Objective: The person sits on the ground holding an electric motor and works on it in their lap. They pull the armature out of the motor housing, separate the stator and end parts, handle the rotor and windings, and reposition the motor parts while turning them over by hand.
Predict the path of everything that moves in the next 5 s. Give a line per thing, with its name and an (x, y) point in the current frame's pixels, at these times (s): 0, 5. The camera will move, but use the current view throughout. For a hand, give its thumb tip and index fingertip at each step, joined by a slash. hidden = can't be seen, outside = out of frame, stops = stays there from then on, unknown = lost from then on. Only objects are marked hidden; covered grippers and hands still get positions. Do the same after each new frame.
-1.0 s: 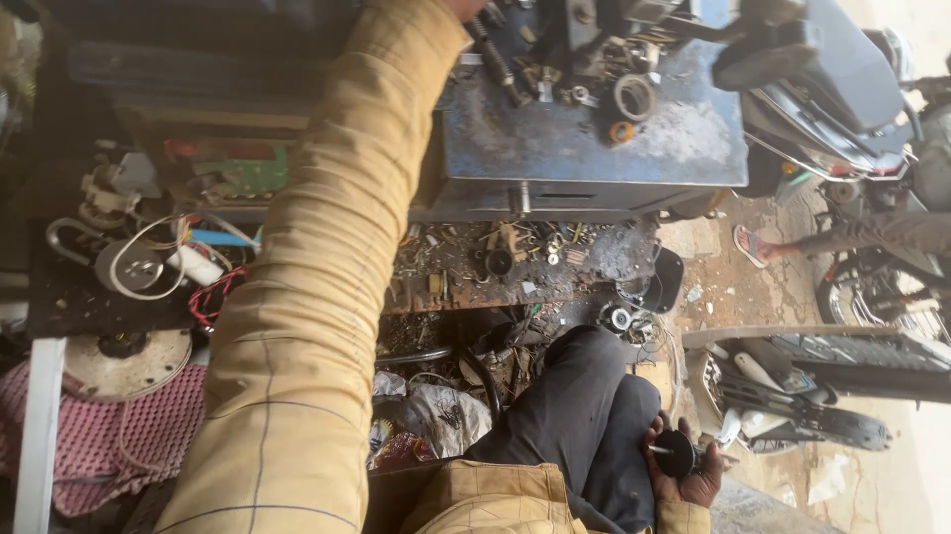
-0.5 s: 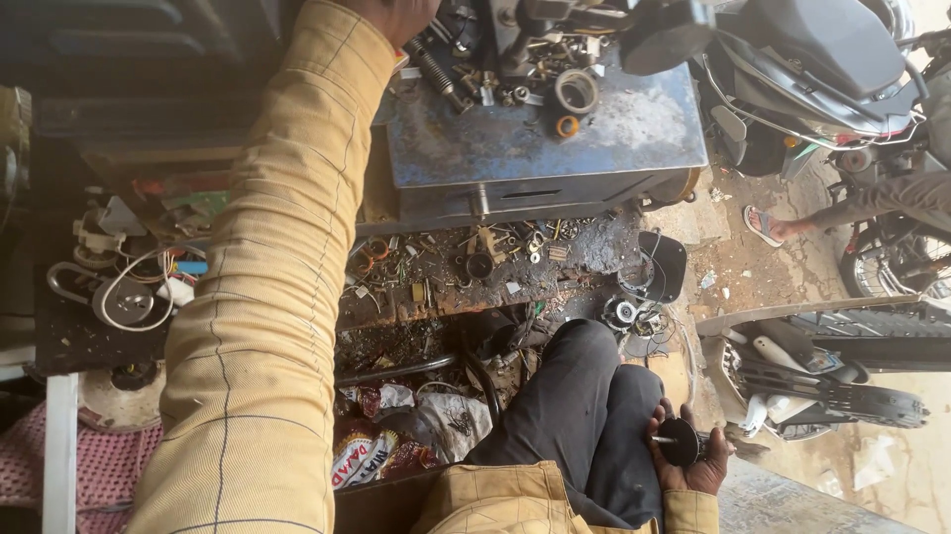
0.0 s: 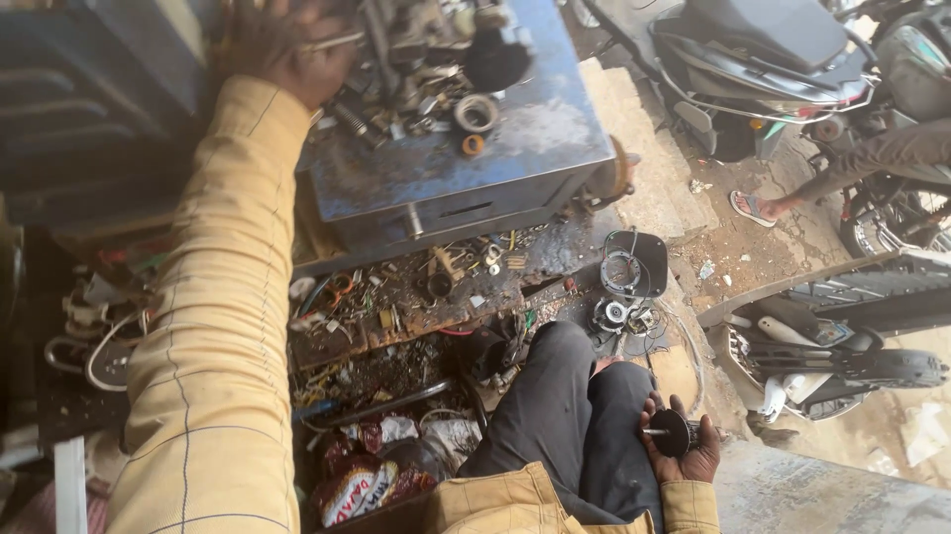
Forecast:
right hand: (717, 399)/(670, 377) (701, 430)/(662, 407)

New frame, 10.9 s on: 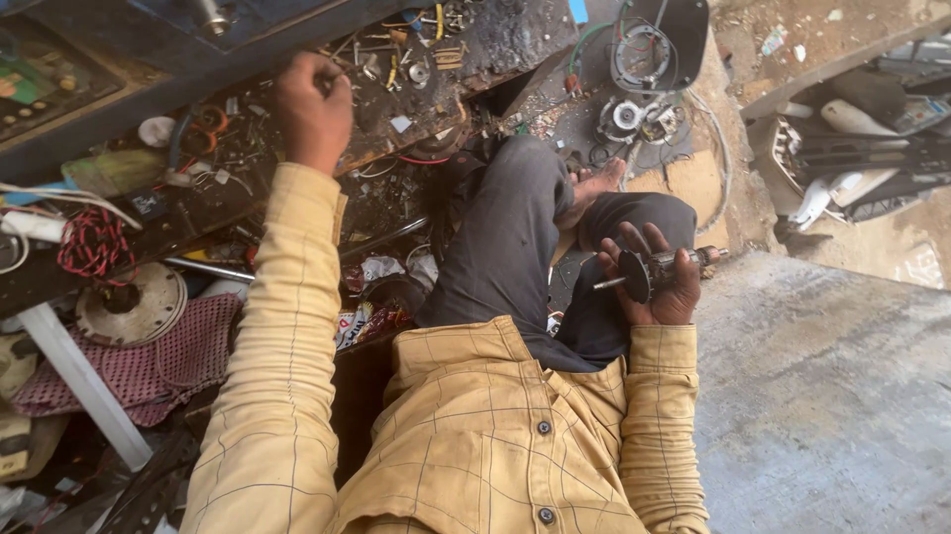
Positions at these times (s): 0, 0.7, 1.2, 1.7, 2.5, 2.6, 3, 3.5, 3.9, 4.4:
long thin tool with wooden handle: hidden hidden hidden hidden (344, 102) (342, 102) (334, 100) (324, 98) (311, 102) (311, 102)
left hand: (345, 69)/(336, 67) (200, 117)/(186, 112) (359, 154)/(320, 113) (357, 66)/(295, 57) (351, 111)/(293, 30) (353, 91)/(292, 25) (340, 69)/(292, 34) (286, 109)/(256, 71) (379, 161)/(385, 136) (368, 155)/(368, 153)

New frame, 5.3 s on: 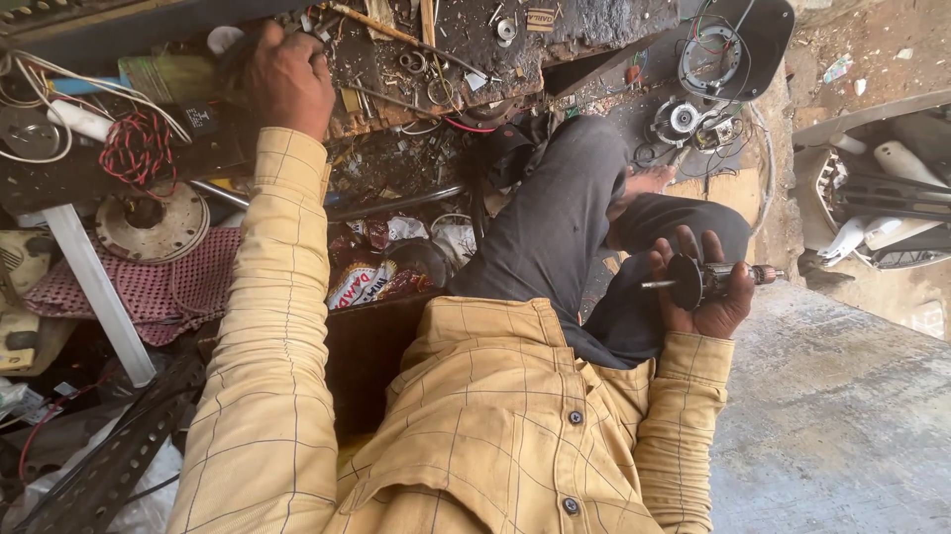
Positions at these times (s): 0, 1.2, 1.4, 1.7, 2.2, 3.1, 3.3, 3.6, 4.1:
motor armature with black fan disc: (704, 280) (653, 282) (650, 299) (654, 327) (663, 317) (681, 328) (676, 324) (668, 334) (682, 332)
left hand: (323, 49)/(318, 42) (582, 305)/(594, 300) (583, 314)/(594, 307) (593, 283)/(625, 275) (605, 352)/(649, 318) (638, 354)/(665, 324) (630, 366)/(666, 296) (633, 281)/(655, 274) (616, 358)/(629, 348)
right hand: (748, 268)/(709, 235) (719, 260)/(657, 226) (712, 272)/(654, 243) (707, 308)/(649, 297) (713, 302)/(668, 291) (723, 306)/(674, 296) (733, 315)/(683, 305) (723, 317)/(664, 314) (724, 309)/(677, 304)

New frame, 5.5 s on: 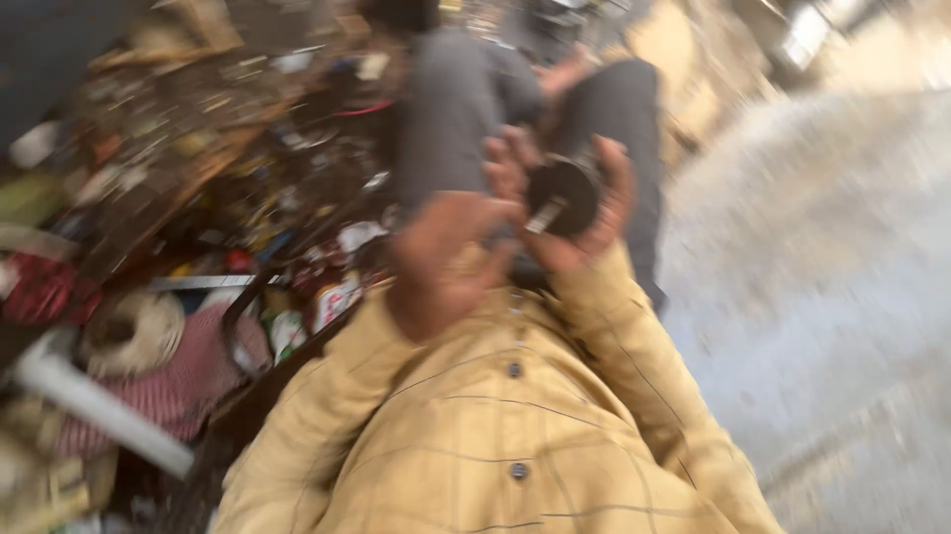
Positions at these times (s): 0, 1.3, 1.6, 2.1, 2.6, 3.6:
motor armature with black fan disc: (563, 193) (510, 210) (534, 199) (644, 150) (667, 147) (591, 64)
left hand: (507, 248)/(505, 212) (446, 137)/(488, 147) (435, 149)/(445, 133) (343, 229)/(322, 219) (394, 231)/(376, 234) (384, 219)/(375, 231)
right hand: (614, 143)/(515, 133) (532, 148)/(481, 189) (560, 132)/(509, 181) (689, 94)/(606, 91) (708, 87)/(627, 78) (632, 7)/(557, 14)

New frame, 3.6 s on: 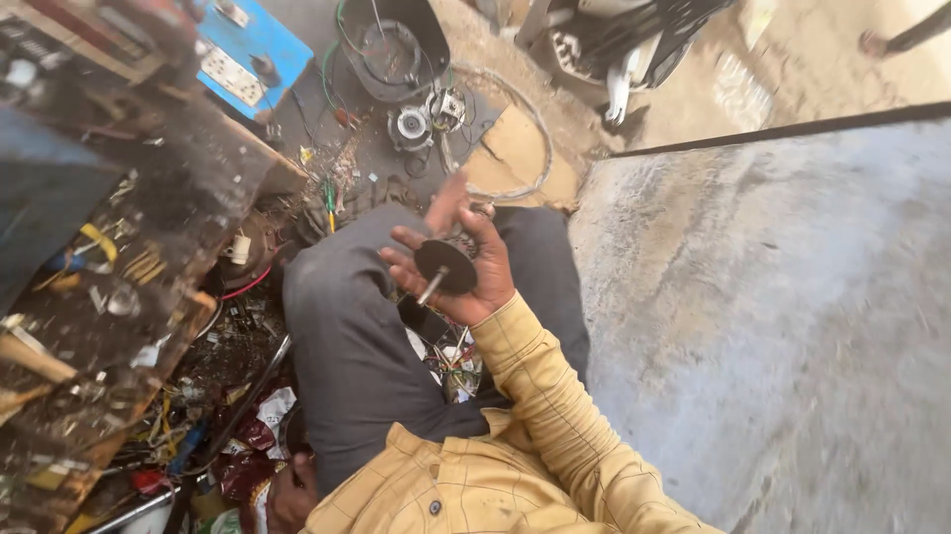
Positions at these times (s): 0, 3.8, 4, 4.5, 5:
motor armature with black fan disc: (450, 261) hidden outside (484, 52) (473, 29)
left hand: (301, 423)/(296, 432) (459, 285)/(446, 288) (416, 280)/(392, 281) (420, 305)/(396, 303) (422, 299)/(392, 301)

